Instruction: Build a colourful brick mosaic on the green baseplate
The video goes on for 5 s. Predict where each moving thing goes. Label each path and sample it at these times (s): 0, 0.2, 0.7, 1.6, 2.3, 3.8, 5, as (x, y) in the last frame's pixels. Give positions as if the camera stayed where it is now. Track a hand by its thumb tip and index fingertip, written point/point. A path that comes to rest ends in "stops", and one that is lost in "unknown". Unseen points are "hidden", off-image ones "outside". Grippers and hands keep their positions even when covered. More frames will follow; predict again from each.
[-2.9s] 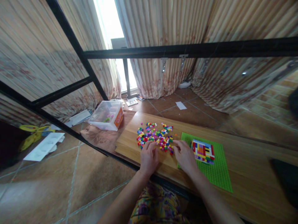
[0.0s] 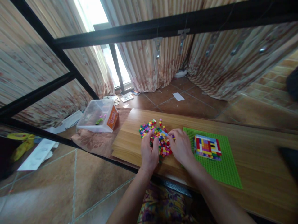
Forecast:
long light blue brick: (166, 134) (162, 136) (165, 135) (186, 157) (204, 155) (202, 151) (203, 151)
left hand: (156, 138)/(155, 132) (160, 135)/(159, 130) (162, 135)/(164, 135) (178, 158)/(174, 167) (191, 156)/(188, 156) (201, 148)/(195, 150) (201, 159)/(208, 166)
right hand: (168, 135)/(167, 137) (167, 139)/(165, 140) (170, 139)/(168, 139) (194, 161)/(187, 157) (214, 159)/(207, 156) (209, 151)/(209, 146) (220, 171)/(213, 168)

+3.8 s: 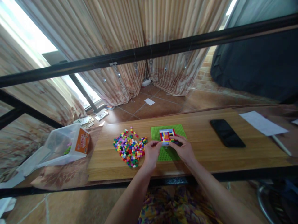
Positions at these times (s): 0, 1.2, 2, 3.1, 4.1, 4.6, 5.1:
small yellow brick: hidden (164, 164) hidden (157, 164) (181, 145) (176, 141) (177, 140)
left hand: (163, 141)/(160, 145) (164, 150)/(170, 154) (164, 157)/(163, 157) (150, 151)/(160, 153) (156, 155)/(162, 154) (158, 157)/(161, 154) (159, 158)/(161, 154)
right hand: (169, 141)/(170, 138) (178, 154)/(175, 154) (175, 140)/(174, 139) (164, 158)/(161, 159) (181, 145)/(181, 143) (177, 140)/(177, 141) (178, 139)/(178, 139)

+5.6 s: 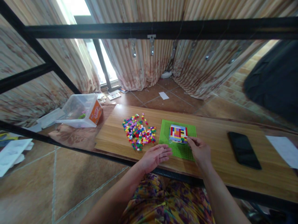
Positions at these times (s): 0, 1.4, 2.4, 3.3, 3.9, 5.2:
small yellow brick: (185, 139) (192, 143) hidden hidden hidden hidden
small dark green brick: hidden hidden (168, 161) (182, 140) stops
left hand: (165, 149)/(168, 147) (132, 149)/(136, 146) (167, 163)/(168, 166) (162, 156)/(163, 158) (161, 156)/(162, 158) (160, 155)/(162, 147)
right hand: (187, 138)/(186, 138) (194, 142)/(192, 142) (170, 161)/(168, 163) (183, 141)/(180, 140) (185, 141)/(184, 139) (169, 150)/(166, 150)

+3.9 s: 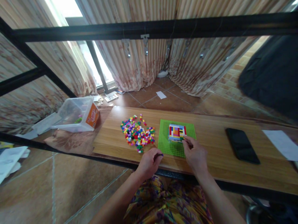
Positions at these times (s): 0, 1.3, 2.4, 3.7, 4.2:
left hand: (162, 156)/(162, 158) (160, 155)/(162, 148) (161, 156)/(162, 153) (161, 157)/(164, 156) (161, 157)/(163, 157)
right hand: (184, 140)/(183, 138) (169, 151)/(166, 150) (188, 142)/(187, 142) (181, 138)/(184, 139) (181, 137)/(184, 139)

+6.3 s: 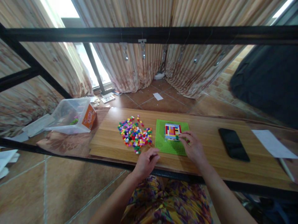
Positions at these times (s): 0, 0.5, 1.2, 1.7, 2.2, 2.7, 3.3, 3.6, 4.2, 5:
small magenta brick: hidden hidden hidden hidden hidden (153, 141) (171, 143) (182, 146) (180, 137) (180, 135)
left hand: (159, 157)/(161, 153) (159, 157)/(161, 153) (159, 157)/(161, 154) (159, 157)/(161, 155) (160, 169)/(161, 170) (159, 167)/(161, 167) (159, 165)/(162, 164) (160, 165)/(162, 165) (159, 164)/(161, 164) (165, 159)/(169, 151)
right hand: (180, 138)/(178, 138) (179, 138)/(180, 137) (177, 137)/(179, 132) (186, 140)/(186, 140) (155, 144)/(152, 143) (153, 141)/(151, 142) (173, 145)/(170, 140) (183, 147)/(181, 146) (182, 139)/(180, 138) (180, 138)/(181, 137)

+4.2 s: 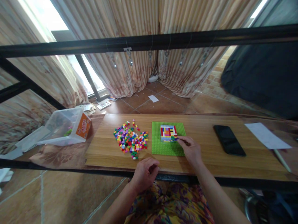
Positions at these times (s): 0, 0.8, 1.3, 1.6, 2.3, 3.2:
green baseplate with brick mosaic: (169, 137) (169, 137) (169, 137) (169, 137) (182, 162) (182, 158)
left hand: (157, 168)/(160, 168) (163, 162)/(166, 154) (168, 163)/(171, 154) (167, 163)/(171, 155) (170, 166)/(163, 171) (166, 145)/(164, 136)
right hand: (178, 140)/(176, 139) (176, 139)/(177, 138) (175, 138)/(176, 136) (175, 139)/(177, 137) (167, 139)/(169, 134) (168, 130)/(168, 130)

